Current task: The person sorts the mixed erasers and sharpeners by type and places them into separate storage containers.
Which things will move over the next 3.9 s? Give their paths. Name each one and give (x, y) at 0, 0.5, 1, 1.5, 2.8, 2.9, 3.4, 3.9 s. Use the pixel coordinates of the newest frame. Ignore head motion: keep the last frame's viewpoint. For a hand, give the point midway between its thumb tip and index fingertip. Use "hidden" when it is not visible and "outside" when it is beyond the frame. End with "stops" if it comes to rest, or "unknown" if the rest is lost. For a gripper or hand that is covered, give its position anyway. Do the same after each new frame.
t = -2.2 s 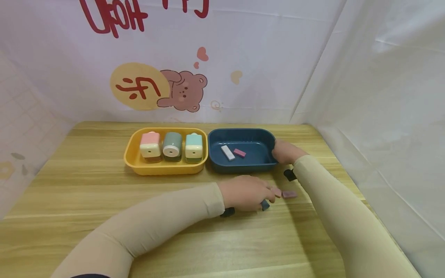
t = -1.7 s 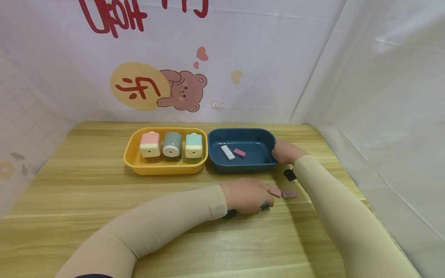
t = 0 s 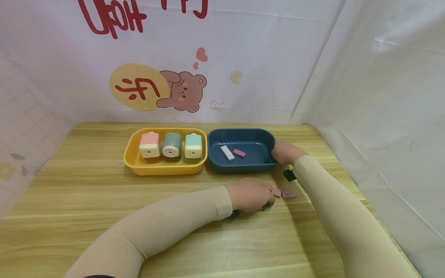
blue-gray eraser: (266, 206) (266, 206) (266, 206) (266, 206) (273, 195) (273, 193) (271, 182) (266, 167)
left hand: (267, 207) (267, 207) (266, 207) (267, 206) (274, 197) (274, 196) (275, 183) (271, 169)

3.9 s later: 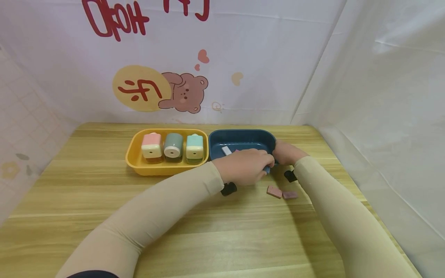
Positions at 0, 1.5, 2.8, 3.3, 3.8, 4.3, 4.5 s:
blue-gray eraser: (267, 168) (253, 143) (246, 135) (238, 139) hidden hidden hidden
left hand: (271, 170) (257, 145) (250, 136) (239, 142) (232, 147) (229, 150) (228, 151)

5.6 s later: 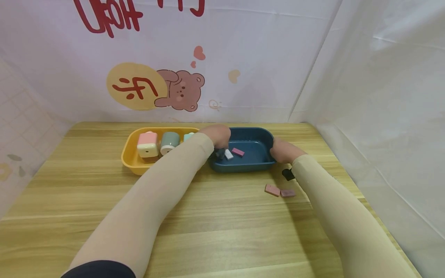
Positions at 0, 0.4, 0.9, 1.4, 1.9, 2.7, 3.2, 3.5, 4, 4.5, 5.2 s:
left hand: (224, 148) (224, 148) (225, 148) (240, 144) (267, 156) (276, 188) (274, 199) (275, 196) (278, 195) stops

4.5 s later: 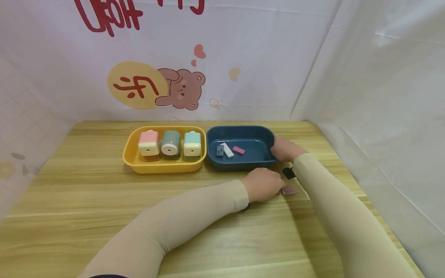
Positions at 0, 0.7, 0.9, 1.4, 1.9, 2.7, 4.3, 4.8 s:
light pink eraser: hidden (279, 191) (279, 191) (279, 191) (279, 191) hidden hidden (280, 155)
left hand: (279, 192) (280, 193) (279, 193) (281, 192) (281, 192) (280, 191) (283, 169) (281, 157)
right hand: (276, 145) (276, 145) (276, 146) (276, 145) (276, 144) (276, 144) (274, 155) unknown

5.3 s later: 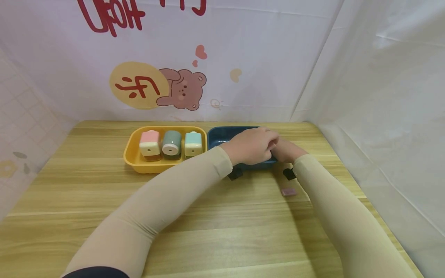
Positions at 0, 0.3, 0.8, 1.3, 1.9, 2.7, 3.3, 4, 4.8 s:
light pink eraser: (272, 146) (267, 141) (259, 138) (254, 137) (249, 137) (247, 142) (244, 136) hidden hidden
left hand: (273, 148) (269, 144) (260, 141) (254, 139) (250, 140) (250, 143) (246, 138) (237, 137) (237, 139)

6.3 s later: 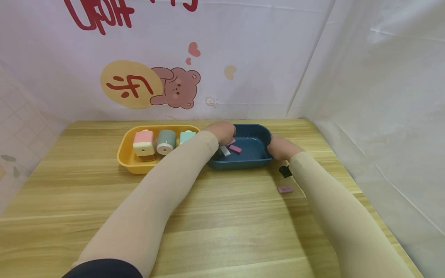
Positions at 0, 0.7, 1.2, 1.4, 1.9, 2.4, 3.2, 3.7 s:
left hand: (234, 139) (240, 129) (252, 135) (254, 138) (266, 156) (277, 184) (280, 204) (280, 203)

